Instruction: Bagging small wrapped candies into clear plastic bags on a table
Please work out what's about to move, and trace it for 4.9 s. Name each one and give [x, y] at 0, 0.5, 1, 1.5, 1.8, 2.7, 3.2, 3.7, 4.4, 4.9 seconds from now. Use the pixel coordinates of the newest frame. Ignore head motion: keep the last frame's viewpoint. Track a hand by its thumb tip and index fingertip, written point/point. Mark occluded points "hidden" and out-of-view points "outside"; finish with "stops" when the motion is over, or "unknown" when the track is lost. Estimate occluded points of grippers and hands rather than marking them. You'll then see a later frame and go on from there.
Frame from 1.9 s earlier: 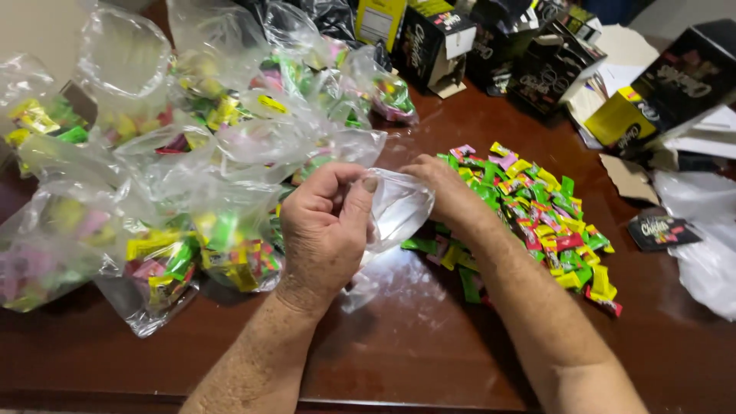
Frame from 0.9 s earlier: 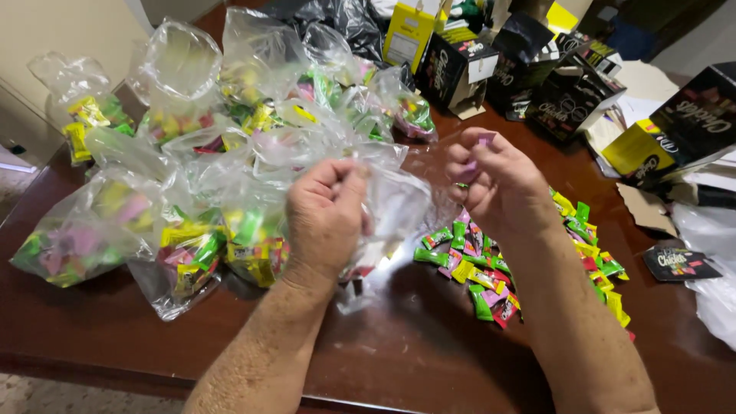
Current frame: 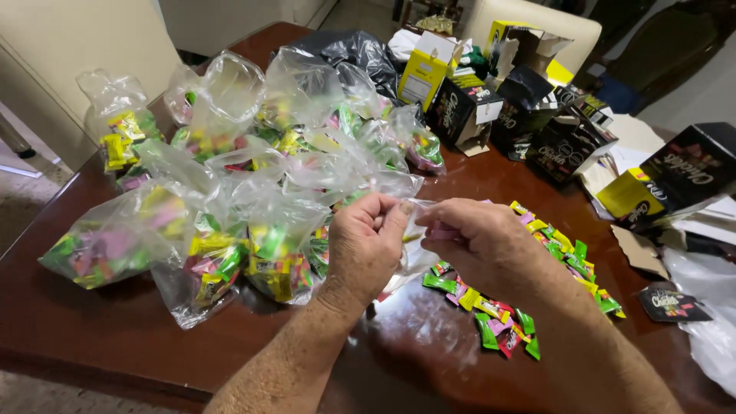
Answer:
clear plastic bag: [405, 255] [410, 251] [404, 250] [410, 245] [423, 249] [430, 261] [419, 266] [435, 259] stops
bunch of green wrapped candies: hidden hidden hidden hidden [505, 243] [520, 224] [426, 240] hidden hidden hidden
left hand: [409, 204]/[407, 221] [404, 202]/[409, 220] [397, 202]/[409, 210] [389, 194]/[401, 199] [409, 203]/[417, 207] [416, 216]/[420, 221] [416, 215]/[427, 227] stops
right hand: [429, 242]/[422, 228] [427, 246]/[408, 208] [433, 237]/[433, 239] [465, 252]/[481, 211] [500, 254]/[504, 241] [522, 231]/[515, 218] [431, 253]/[416, 237] [460, 278]/[457, 239] [509, 233]/[505, 224] [500, 242]/[497, 224]

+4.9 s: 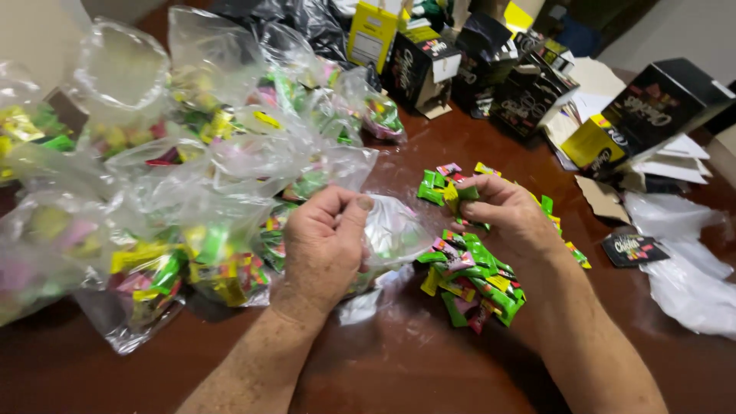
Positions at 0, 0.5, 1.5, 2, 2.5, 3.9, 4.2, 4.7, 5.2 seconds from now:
clear plastic bag: [389, 244] [377, 255] [377, 238] stops
bunch of green and yellow wrapped candies: [459, 195] [397, 214] hidden hidden hidden hidden hidden hidden hidden
bunch of pink and red wrapped candies: hidden hidden [449, 172] [469, 188] [491, 166] hidden hidden hidden hidden
left hand: [364, 199]/[373, 211] [361, 193]/[374, 205] [350, 191]/[363, 205] [356, 194]/[367, 207] [361, 196]/[371, 212] stops
right hand: [461, 209]/[457, 190] [413, 201]/[394, 201] [457, 176]/[441, 167] [468, 198]/[464, 185] [509, 152]/[493, 150] [426, 195]/[423, 185] [450, 178]/[453, 166] [464, 188]/[463, 177] [449, 197]/[458, 191]

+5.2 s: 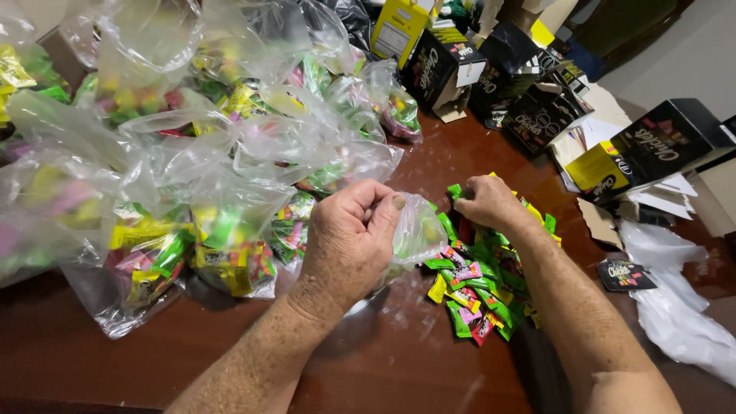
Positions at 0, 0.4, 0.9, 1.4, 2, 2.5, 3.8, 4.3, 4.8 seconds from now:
clear plastic bag: [412, 241] [409, 240] [384, 247] [397, 230] [404, 235] [395, 237] [385, 227] [391, 226] [394, 228]
bunch of green wrapped candies: [457, 193] [487, 181] hidden hidden hidden hidden hidden hidden hidden
bunch of green and yellow wrapped candies: hidden hidden hidden hidden [457, 217] [412, 217] hidden hidden hidden
left hand: [396, 196]/[402, 214] [389, 194]/[396, 211] [369, 179]/[384, 197] [375, 182]/[382, 202] [380, 183]/[387, 203] [378, 183]/[388, 201] [363, 171]/[370, 192] [367, 176]/[372, 198] [371, 179]/[381, 198]
right hand: [457, 204]/[465, 199] [470, 190]/[479, 183] [387, 238]/[373, 224] [436, 223]/[416, 210] [458, 228]/[458, 213] [422, 223]/[414, 206] [418, 230]/[416, 215] [416, 238]/[421, 225] [426, 213]/[423, 200]

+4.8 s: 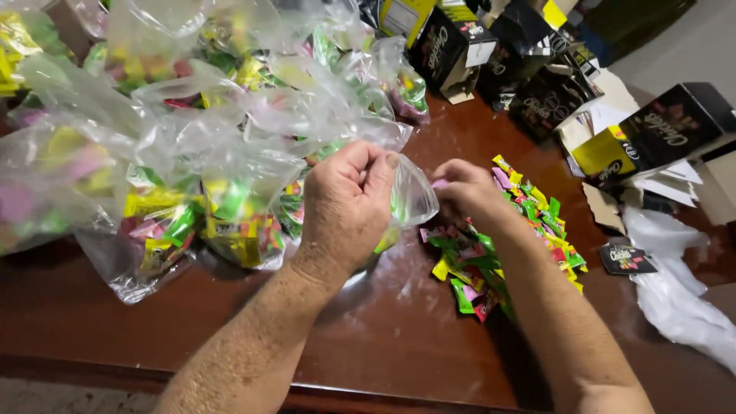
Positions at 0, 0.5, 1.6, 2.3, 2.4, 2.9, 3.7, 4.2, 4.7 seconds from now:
clear plastic bag: [405, 205] [406, 202] [403, 206] [405, 219] [409, 215] [400, 213] [484, 274] [444, 234] [448, 235]
bunch of pink and green wrapped candies: [440, 185] hidden [435, 152] hidden hidden hidden hidden hidden hidden
left hand: [383, 155]/[392, 174] [384, 153]/[394, 171] [386, 154]/[395, 170] [390, 152]/[409, 160] [400, 162]/[413, 170] [396, 147]/[409, 157] [434, 212]/[450, 208] [413, 218]/[397, 236] [420, 216]/[397, 211]
right hand: [433, 195]/[430, 182] [416, 216]/[417, 204] [423, 169]/[416, 157] [443, 213]/[441, 208] [432, 219]/[432, 213] [433, 215]/[436, 208] [416, 253]/[408, 244] [463, 216]/[461, 194] [527, 176]/[531, 159]

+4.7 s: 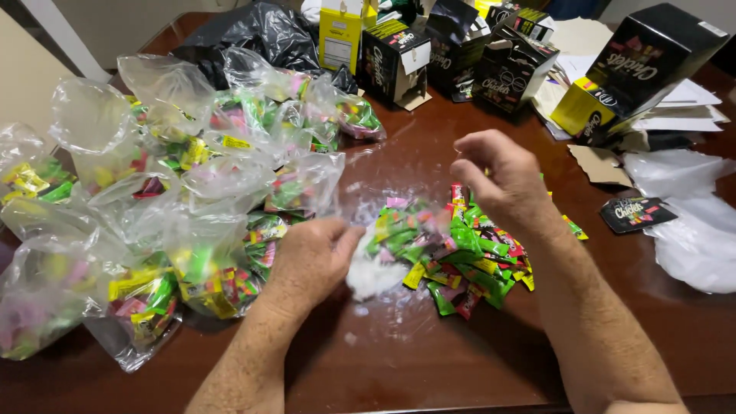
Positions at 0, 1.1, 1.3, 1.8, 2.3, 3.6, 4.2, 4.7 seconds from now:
clear plastic bag: [397, 244] [483, 180] [450, 192] [345, 212] [320, 197] [366, 215] [354, 222] [355, 217]
left hand: [362, 234]/[344, 234] [401, 271]/[388, 210] [387, 247]/[399, 226] [307, 214]/[315, 212] [267, 191]/[276, 183] [345, 249]/[366, 218] [372, 255]/[353, 261] [367, 256]/[348, 266]
right hand: [455, 167]/[454, 151] [583, 128]/[566, 138] [529, 127]/[524, 135] [410, 255]/[407, 205] [400, 227]/[391, 200] unknown

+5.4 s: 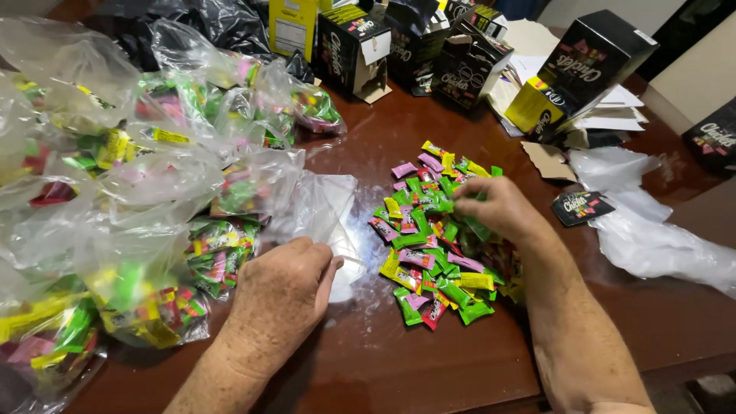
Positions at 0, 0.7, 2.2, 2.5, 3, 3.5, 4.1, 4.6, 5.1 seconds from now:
clear plastic bag: [322, 224] [329, 228] [306, 263] [298, 250] [301, 260] [309, 255] [311, 257] [316, 260] [305, 265]
bunch of green wrapped candies: [458, 205] [463, 191] [314, 266] [289, 262] hidden hidden hidden hidden hidden
bunch of green wrapped candies: hidden hidden hidden hidden [408, 190] [439, 190] [423, 208] [411, 222] [312, 245]
left hand: [338, 263]/[319, 273] [330, 252]/[331, 240] [289, 221]/[301, 228] [263, 211]/[277, 216] [273, 214]/[288, 221] [280, 216]/[293, 220] [285, 217]/[299, 225] [287, 219]/[301, 226] [281, 214]/[295, 220]
right hand: [458, 206]/[453, 202] [459, 202]/[449, 173] [316, 278]/[314, 249] [317, 192]/[298, 189] [409, 210]/[415, 196] [448, 178]/[431, 178] [419, 225]/[401, 223] [423, 220]/[414, 219] [322, 243]/[305, 240]

